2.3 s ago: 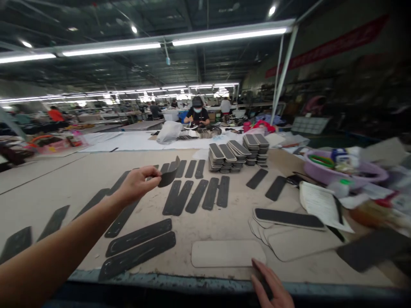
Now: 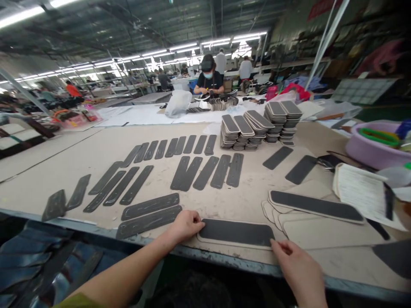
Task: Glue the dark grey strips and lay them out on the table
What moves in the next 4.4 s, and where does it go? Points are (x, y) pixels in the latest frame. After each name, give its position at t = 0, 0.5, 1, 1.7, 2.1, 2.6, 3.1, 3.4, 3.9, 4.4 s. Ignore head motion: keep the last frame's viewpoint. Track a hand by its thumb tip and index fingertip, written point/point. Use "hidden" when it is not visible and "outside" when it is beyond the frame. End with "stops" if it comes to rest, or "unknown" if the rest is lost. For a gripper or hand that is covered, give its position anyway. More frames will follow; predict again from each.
beige backing piece: (236, 235) (236, 235) (237, 237) (234, 236) (235, 236) (233, 234) (229, 234) (233, 236) (244, 238) (237, 236)
left hand: (203, 224)/(199, 227) (200, 228)/(199, 228) (198, 242)/(204, 241) (198, 238)/(203, 237) (198, 239)/(203, 241) (197, 239)/(203, 241) (197, 240)/(206, 240) (199, 239)/(206, 228) (215, 245)/(222, 228) (206, 223)/(208, 224)
right hand: (274, 241)/(276, 251) (274, 242)/(277, 250) (273, 242)/(277, 250) (278, 242)/(278, 251) (276, 243)/(277, 252) (237, 251)/(236, 231) (250, 248)/(255, 226) (248, 251)/(256, 226) (272, 247)/(278, 228) (272, 246)/(278, 231)

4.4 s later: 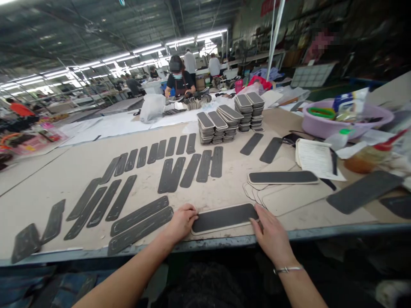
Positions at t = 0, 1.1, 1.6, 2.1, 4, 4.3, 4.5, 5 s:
long dark grey strip: (225, 218) (219, 216) (228, 195) (277, 173) stops
beige backing piece: (225, 220) (221, 219) (229, 197) (278, 175) stops
long dark grey strip: (122, 197) (122, 197) (122, 197) (122, 197) (112, 200) (114, 183) (128, 177) (255, 257)
beige backing piece: (295, 198) (295, 198) (295, 198) (295, 198) hidden (230, 225) (226, 228) (227, 229)
left hand: (197, 216)/(200, 217) (198, 215)/(197, 211) (230, 192)/(222, 194) (277, 170)/(268, 169) (110, 222)/(112, 224) (106, 196)/(107, 195) (119, 188)/(118, 184) (198, 234)/(194, 236)
right hand: (254, 220)/(257, 206) (263, 225)/(262, 208) (289, 225)/(289, 208) (280, 218)/(284, 203) unknown

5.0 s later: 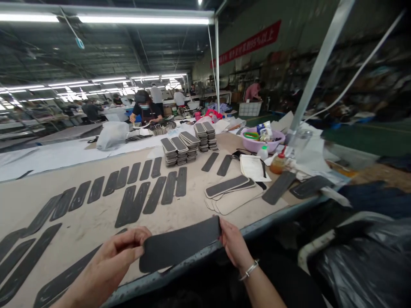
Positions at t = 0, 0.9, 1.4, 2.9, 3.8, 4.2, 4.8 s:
long dark grey strip: (180, 244) (186, 238) (184, 237) (180, 232) (182, 234) (180, 238) (184, 240)
left hand: (145, 246)/(143, 252) (157, 249)/(156, 257) (163, 253)/(158, 261) (156, 271)/(163, 264) (154, 273)/(163, 265) (152, 270)/(161, 262) (171, 265)/(178, 239)
right hand: (222, 219)/(211, 217) (217, 220)/(219, 223) (217, 221)/(220, 224) (215, 221)/(219, 224) (171, 276)/(169, 247) (203, 237)/(207, 218) (201, 238)/(205, 218)

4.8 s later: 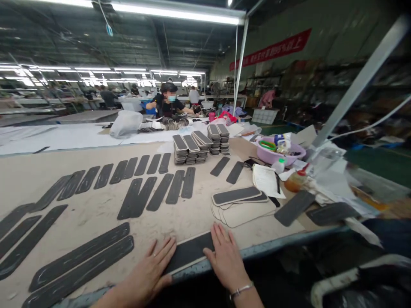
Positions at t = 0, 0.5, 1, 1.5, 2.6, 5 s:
long dark grey strip: (191, 252) (190, 251) (191, 248) (190, 246) (230, 189) (230, 189)
beige backing piece: (191, 253) (190, 253) (191, 248) (190, 247) (231, 191) (230, 191)
long dark grey strip: (32, 241) (32, 241) (32, 241) (32, 241) (32, 241) (27, 230)
beige backing piece: (247, 214) (247, 214) (247, 214) (247, 214) (247, 214) (200, 239)
left hand: (170, 272)/(181, 245) (160, 254)/(163, 256) (162, 255)/(164, 244) (161, 258)/(164, 248) (226, 190)/(221, 190) (21, 240)/(18, 241)
right hand: (205, 248)/(211, 227) (206, 249)/(212, 227) (205, 250)/(208, 231) (207, 245)/(209, 228) (236, 244)/(230, 234) (206, 258)/(202, 240)

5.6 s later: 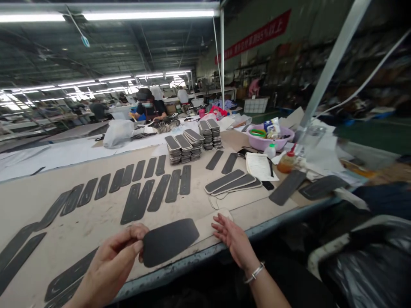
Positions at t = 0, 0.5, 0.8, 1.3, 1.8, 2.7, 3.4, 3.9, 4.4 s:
long dark grey strip: (170, 242) (188, 238) (189, 234) (196, 225) (192, 224) (192, 222) (195, 223) (191, 226) (189, 226)
beige backing piece: (207, 225) (207, 225) (207, 225) (207, 225) (207, 225) (197, 228) (198, 229) (197, 230) (195, 229)
left hand: (142, 243)/(140, 241) (150, 250)/(150, 246) (155, 248)/(153, 248) (172, 234)/(169, 240) (174, 237)/(170, 243) (172, 234)/(170, 241) (173, 234)/(170, 242) (172, 235)/(169, 239) (172, 235)/(169, 238)
right hand: (227, 218)/(217, 215) (222, 221)/(218, 227) (226, 218)/(224, 219) (229, 216)/(229, 218) (228, 217)/(230, 220) (227, 218)/(230, 222) (229, 218)/(230, 222) (229, 220)/(230, 222) (187, 248)/(187, 225)

